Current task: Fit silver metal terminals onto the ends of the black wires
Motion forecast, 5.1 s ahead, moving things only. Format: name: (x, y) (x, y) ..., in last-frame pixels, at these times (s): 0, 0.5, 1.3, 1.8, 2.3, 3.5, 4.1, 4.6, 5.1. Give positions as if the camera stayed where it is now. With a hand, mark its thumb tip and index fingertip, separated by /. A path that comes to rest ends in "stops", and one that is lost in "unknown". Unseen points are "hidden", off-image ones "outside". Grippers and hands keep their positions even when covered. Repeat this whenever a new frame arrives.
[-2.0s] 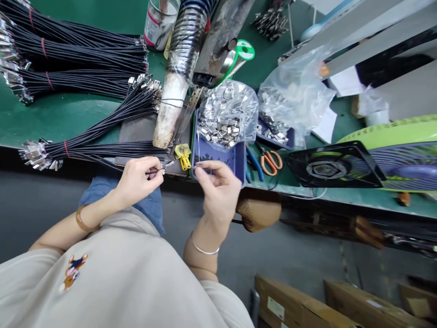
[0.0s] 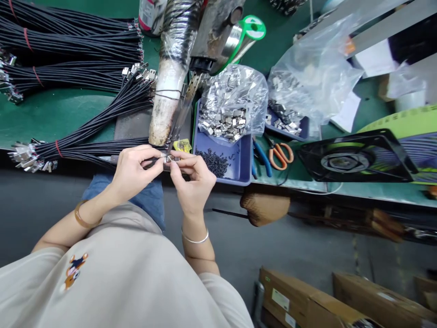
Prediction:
black cable: (150, 161) (150, 160) (145, 185) hidden hidden hidden hidden hidden hidden
silver metal terminal: (167, 159) (167, 158) (164, 190) hidden hidden hidden hidden hidden hidden
silver metal terminal: hidden hidden hidden hidden hidden (165, 169) (166, 166) (166, 158) (171, 154)
thin silver solder wire: (178, 144) (192, 147) (225, 156) hidden hidden hidden hidden hidden hidden
left hand: (161, 160)/(165, 164) (162, 157)/(165, 163) (156, 185)/(158, 191) (144, 154)/(145, 156) (147, 162)/(151, 165) (165, 173)/(157, 182) (162, 167)/(163, 170) (161, 160)/(162, 164) (164, 157)/(165, 159)
right hand: (172, 162)/(172, 168) (171, 161)/(173, 165) (243, 187)/(244, 187) (226, 140)/(230, 143) (213, 149)/(218, 152) (168, 172)/(163, 172) (172, 174)/(171, 174) (169, 168)/(167, 172) (168, 166)/(165, 169)

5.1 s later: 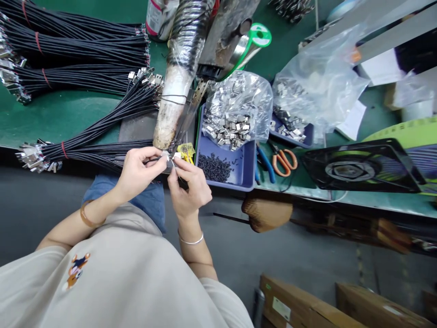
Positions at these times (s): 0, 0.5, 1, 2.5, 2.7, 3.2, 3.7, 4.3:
black cable: (152, 159) (151, 164) (151, 162) (150, 164) (150, 163) (151, 164) (154, 173) (153, 176)
silver metal terminal: (175, 158) (173, 163) (172, 161) (170, 163) (170, 163) (169, 164) (168, 172) (172, 173)
left hand: (168, 160)/(170, 163) (166, 165)/(168, 168) (167, 161)/(170, 163) (165, 163)/(168, 165) (166, 163)/(168, 165) (165, 165)/(167, 166) (162, 173)/(162, 181) (161, 175)/(161, 180)
right hand: (172, 169)/(169, 173) (174, 170)/(173, 173) (175, 166)/(173, 169) (174, 168)/(173, 174) (174, 169)/(173, 174) (172, 171)/(171, 176) (170, 173)/(168, 174) (176, 173)/(174, 181)

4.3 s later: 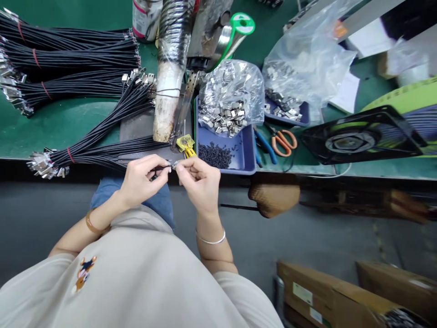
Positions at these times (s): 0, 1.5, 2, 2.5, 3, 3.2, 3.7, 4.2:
black cable: (157, 169) (156, 165) (154, 166) (152, 164) (155, 157) (155, 156) (156, 158) hidden
silver metal terminal: (175, 165) (174, 161) (172, 163) (168, 163) (173, 156) (173, 154) (174, 157) hidden
thin silver solder wire: hidden (186, 137) (186, 137) (185, 137) (185, 138) (186, 137) (188, 136) (231, 143)
left hand: (165, 168)/(165, 173) (169, 167)/(162, 168) (167, 169)/(164, 171) (170, 165)/(170, 169) (169, 158)/(168, 164) (169, 156)/(170, 160) (169, 158)/(169, 164) (162, 171)/(163, 173)
right hand: (180, 164)/(178, 172) (177, 162)/(179, 163) (176, 161)/(177, 159) (201, 164)/(199, 154) (178, 159)/(180, 164) (178, 156)/(179, 161) (179, 161)/(180, 167) (241, 153)/(246, 153)

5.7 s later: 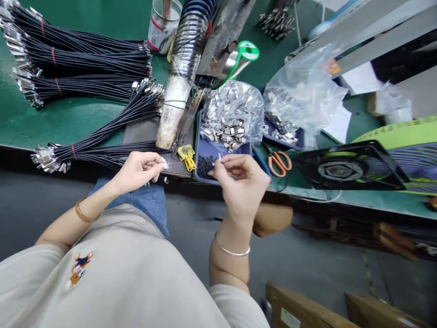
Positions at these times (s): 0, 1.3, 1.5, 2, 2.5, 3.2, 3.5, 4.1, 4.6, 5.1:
silver metal terminal: hidden (167, 171) (167, 171) (169, 169) (173, 169) (175, 158) (179, 155) (179, 156) (176, 161) (175, 160)
thin silver solder wire: (219, 156) hidden hidden hidden hidden (189, 143) stops
left hand: (166, 168)/(163, 174) (173, 173)/(158, 182) (172, 175)/(158, 182) (167, 180)/(164, 181) (172, 171)/(164, 174) (172, 161)/(168, 167) (171, 158)/(171, 164) (171, 159)/(170, 165) (170, 164)/(169, 170) (169, 161)/(171, 165)
right hand: (214, 163)/(218, 170) (171, 174)/(168, 175) (170, 173)/(166, 174) (173, 173)/(172, 175) (179, 178)/(176, 176) (177, 169)/(175, 174) (176, 167)/(174, 173) (176, 167)/(175, 173) (177, 170)/(176, 174) (177, 167)/(176, 170)

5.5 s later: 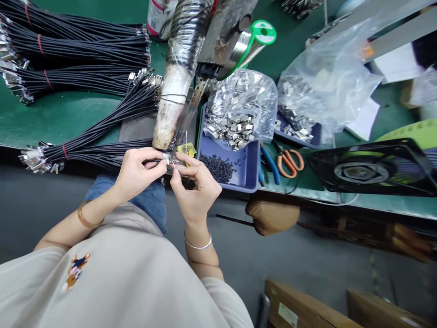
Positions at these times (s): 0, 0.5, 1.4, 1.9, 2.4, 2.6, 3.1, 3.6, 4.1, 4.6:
black cable: (152, 162) (151, 161) (151, 161) (152, 163) (149, 164) (150, 162) (151, 164) (152, 176) (147, 187) (148, 170)
silver metal terminal: (172, 160) (171, 159) (174, 160) (172, 162) (170, 164) (170, 161) (170, 163) (174, 169) (168, 198) (169, 166)
thin silver solder wire: (186, 142) (185, 142) (185, 142) (187, 142) hidden hidden hidden hidden hidden (216, 149)
left hand: (165, 161)/(167, 170) (165, 162)/(166, 169) (165, 161)/(169, 164) (165, 165)/(168, 168) (164, 166)/(167, 166) (165, 162)/(168, 162) (165, 165)/(166, 167) (162, 177)/(162, 183) (162, 197)/(157, 203) (160, 173)/(156, 178)
right hand: (175, 169)/(173, 174) (175, 169)/(174, 173) (175, 168)/(175, 172) (175, 171)/(174, 176) (174, 169)/(171, 176) (174, 166)/(171, 172) (174, 169)/(172, 177) (171, 176)/(169, 185) (213, 155)/(215, 157) (221, 159)/(222, 162)

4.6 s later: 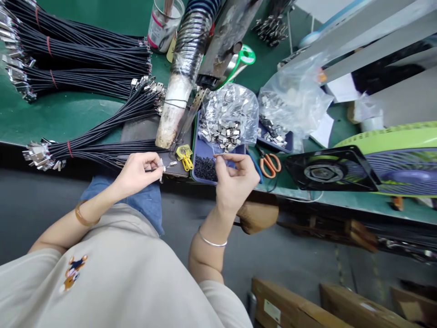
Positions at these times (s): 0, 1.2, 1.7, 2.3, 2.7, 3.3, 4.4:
thin silver solder wire: (213, 149) hidden hidden hidden hidden hidden (232, 153)
left hand: (163, 171)/(159, 175) (164, 171)/(160, 173) (163, 172)/(161, 175) (165, 170)/(167, 175) (166, 163)/(169, 168) (168, 158)/(170, 163) (158, 172)/(159, 172)
right hand: (217, 158)/(218, 161) (175, 166)/(171, 176) (175, 165)/(173, 176) (181, 171)/(178, 165) (182, 169)/(182, 170) (178, 163)/(179, 167) (220, 162)/(224, 166)

